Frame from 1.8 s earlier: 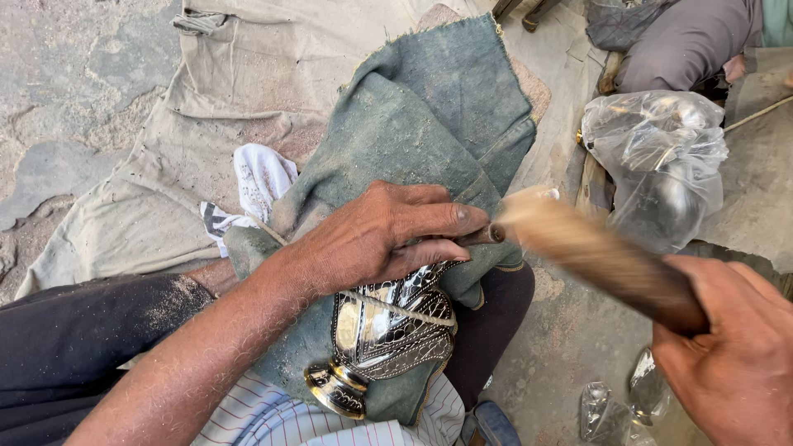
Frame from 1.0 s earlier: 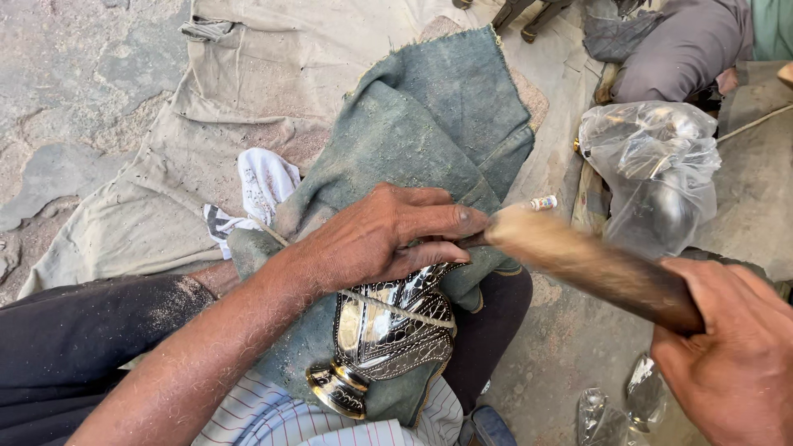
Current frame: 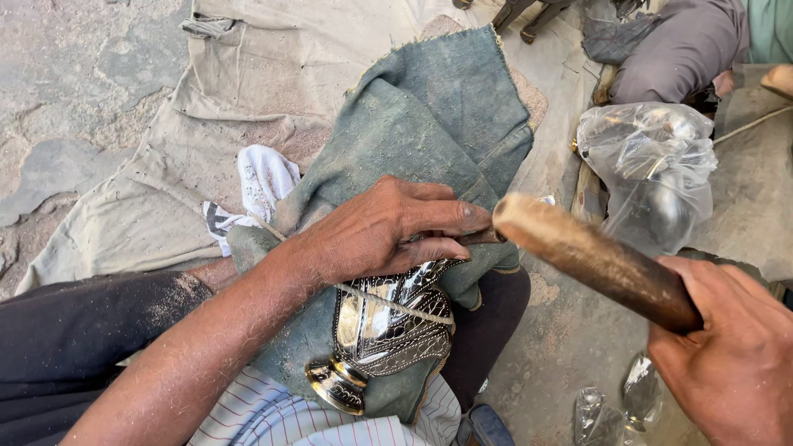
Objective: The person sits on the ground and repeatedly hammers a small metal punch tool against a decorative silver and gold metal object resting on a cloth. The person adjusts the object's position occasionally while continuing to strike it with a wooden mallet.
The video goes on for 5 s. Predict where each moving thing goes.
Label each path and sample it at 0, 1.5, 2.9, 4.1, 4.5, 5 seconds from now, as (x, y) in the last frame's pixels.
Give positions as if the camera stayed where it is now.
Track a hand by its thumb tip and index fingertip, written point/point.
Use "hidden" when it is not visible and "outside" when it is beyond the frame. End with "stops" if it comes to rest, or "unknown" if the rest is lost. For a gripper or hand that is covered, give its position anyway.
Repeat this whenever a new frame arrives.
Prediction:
wooden mallet stick: (601, 263) (611, 264) (678, 237) (593, 274) (576, 284) (502, 334)
small metal punch: (481, 235) (475, 235) (472, 236) (484, 242) (477, 250) (456, 246)
left hand: (468, 266)/(496, 220) (462, 259)/(486, 220) (458, 259)/(482, 224) (470, 267)/(494, 227) (467, 271)/(496, 235) (458, 279)/(464, 252)
right hand: (648, 302)/(657, 267) (663, 308)/(679, 271) (655, 282)/(684, 252) (643, 327)/(658, 273) (640, 335)/(649, 292) (481, 336)/(481, 313)

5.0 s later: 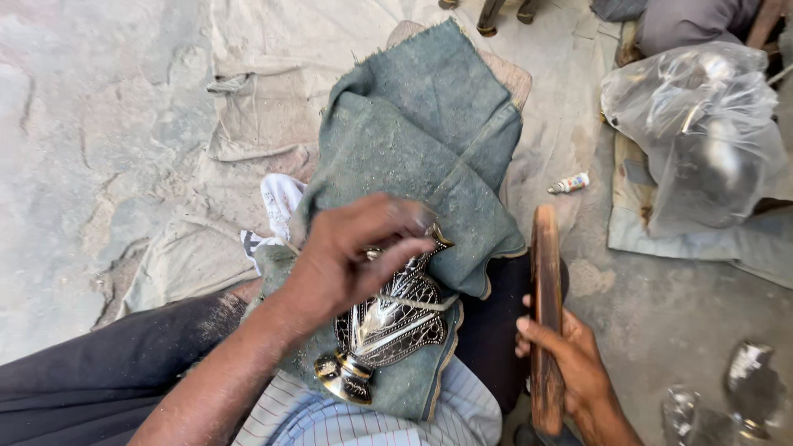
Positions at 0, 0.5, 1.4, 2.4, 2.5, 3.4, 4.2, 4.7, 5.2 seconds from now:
wooden mallet stick: (546, 320) (635, 267) (521, 275) (512, 258) (537, 244) (541, 235) (470, 267) (514, 341) (519, 341)
small metal punch: (419, 223) (473, 238) (451, 235) (464, 232) (465, 232) (457, 228) (426, 336) (404, 410) (454, 410)
engraved silver and gold vase: (390, 317) (390, 317) (390, 317) (390, 317) (390, 317) (390, 317) (390, 317) (390, 317) (393, 298)
left hand: (427, 255)/(427, 227) (454, 255)/(477, 222) (456, 254)/(467, 230) (454, 255)/(473, 222) (453, 251)/(469, 220) (446, 250)/(455, 218) (422, 250)/(443, 245) (417, 402)/(423, 387) (428, 404)/(445, 388)
right hand: (520, 322)/(522, 300) (568, 361)/(597, 312) (563, 341)/(584, 301) (554, 323)/(577, 283) (558, 304)/(590, 276) (562, 309)/(597, 290) (533, 327)/(552, 283) (484, 359)/(496, 347) (497, 334)/(497, 342)

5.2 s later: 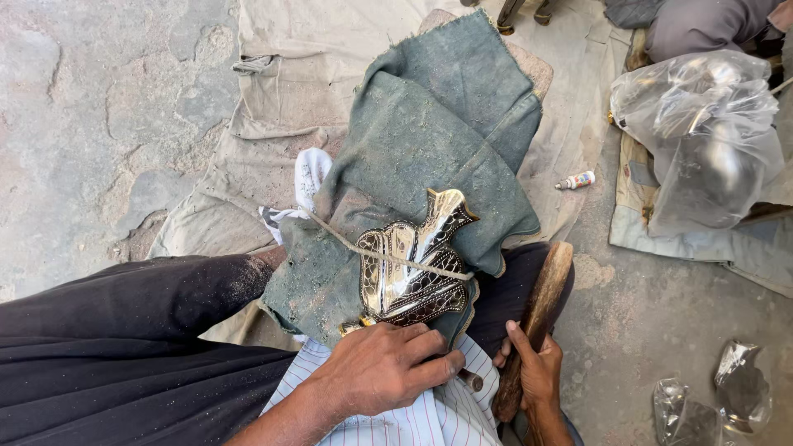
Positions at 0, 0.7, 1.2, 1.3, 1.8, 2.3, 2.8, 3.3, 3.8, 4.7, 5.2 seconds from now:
wooden mallet stick: (533, 332) (528, 331) (540, 297) (581, 282) (655, 259) (585, 214) (574, 235) (560, 250) (563, 238) (649, 214) (537, 212)
small metal punch: (467, 378) (426, 341) (456, 198) (461, 200) (493, 219) (500, 215) stops
left hand: (442, 372)/(459, 357) (456, 364)/(454, 354) (452, 229)/(459, 196) (455, 227)/(465, 194) (476, 232)/(504, 201) stops
right hand: (511, 323)/(512, 332) (505, 325)/(506, 331) (514, 322)/(524, 292) (528, 325)/(543, 290) (571, 297)/(592, 282) (567, 265)/(587, 233) (573, 274)/(586, 248) (575, 288)/(586, 261) (573, 269)/(591, 247) (564, 251)/(577, 240) (560, 254)/(572, 239)

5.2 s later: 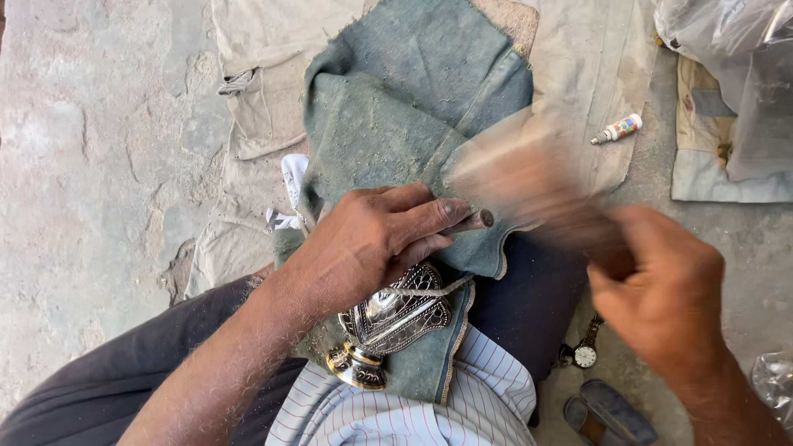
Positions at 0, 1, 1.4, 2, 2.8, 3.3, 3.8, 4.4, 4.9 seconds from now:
wooden mallet stick: (545, 198) (721, 262) (684, 221) (609, 251) (605, 231) (599, 246) (567, 254) (582, 254) (688, 243)
small metal punch: (471, 222) (469, 221) (452, 218) (465, 227) stops
left hand: (444, 249)/(469, 206) (438, 248)/(462, 209) (440, 245)/(453, 206) (443, 247)/(474, 206) (442, 245)/(466, 203) (442, 247)/(467, 203) (445, 243)/(469, 203) (447, 251)/(466, 208) (444, 252)/(466, 209)
right hand: (581, 249)/(595, 228) (637, 254)/(658, 234) (584, 286)/(609, 255) (583, 335)/(605, 281) (590, 305)/(620, 279) (594, 317)/(626, 290) (593, 321)/(623, 297) (586, 315)/(616, 293) (599, 316)/(633, 287)

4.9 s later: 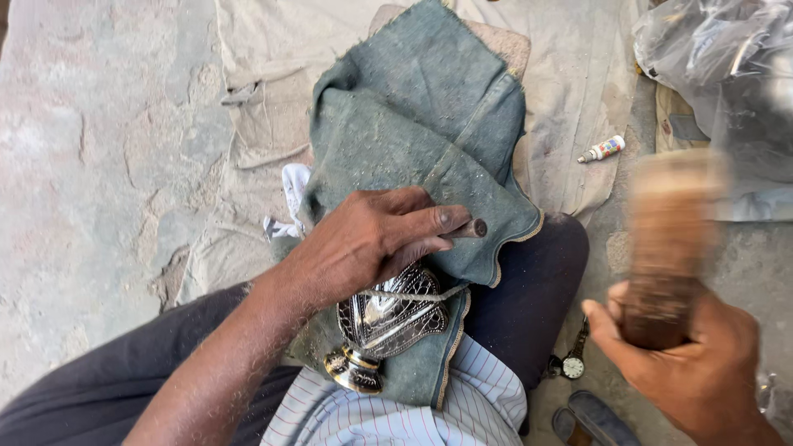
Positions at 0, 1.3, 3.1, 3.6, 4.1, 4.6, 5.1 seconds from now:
wooden mallet stick: (669, 251) (629, 268) (554, 272) (567, 246) (581, 219) (563, 286) (702, 274)
small metal punch: (466, 230) (431, 206) hidden hidden hidden (372, 237) (446, 222)
engraved silver and gold vase: (390, 312) (390, 312) (381, 299) (403, 302) stops
left hand: (448, 252)/(469, 212) (429, 241)/(436, 199) (391, 287)/(402, 289) (338, 251)/(346, 255) (380, 280)/(381, 281) (393, 271)/(382, 267) (442, 252)/(450, 208)
right hand: (588, 319)/(620, 292) (568, 312)/(584, 291) (519, 276)/(530, 274) unknown

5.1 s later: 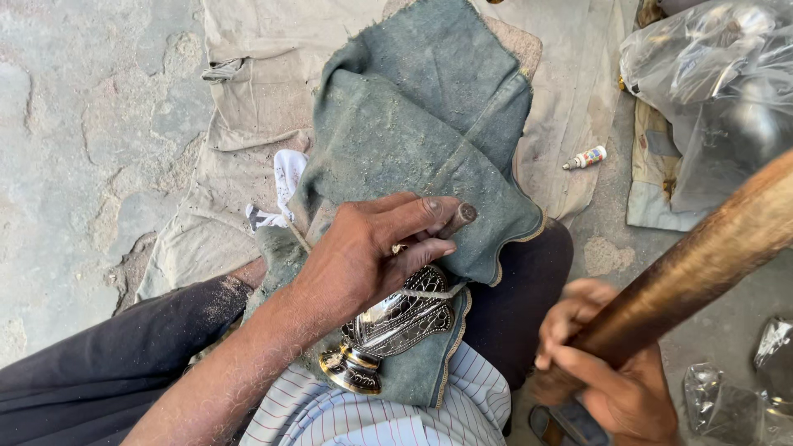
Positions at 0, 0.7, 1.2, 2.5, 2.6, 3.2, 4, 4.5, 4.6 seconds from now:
wooden mallet stick: (675, 279) (611, 206) (592, 193) (553, 210) (633, 159) (545, 211) (556, 194) (551, 209) (611, 180)
small metal punch: (456, 221) (457, 216) (453, 215) (448, 212) (447, 212) (436, 215) (447, 211) stops
left hand: (450, 250)/(460, 207) (447, 245)/(459, 202) (444, 245)/(452, 202) (446, 242)/(445, 203) (445, 243)/(444, 204) (437, 241)/(436, 202) (443, 241)/(443, 205) stops
right hand: (559, 353)/(574, 307) (621, 263)/(636, 224) (628, 263)/(637, 219) (621, 260)/(618, 203) (618, 264)/(611, 212) (616, 249)/(607, 212) (621, 251)/(621, 200) (620, 267)/(620, 223) (623, 262)/(630, 222)

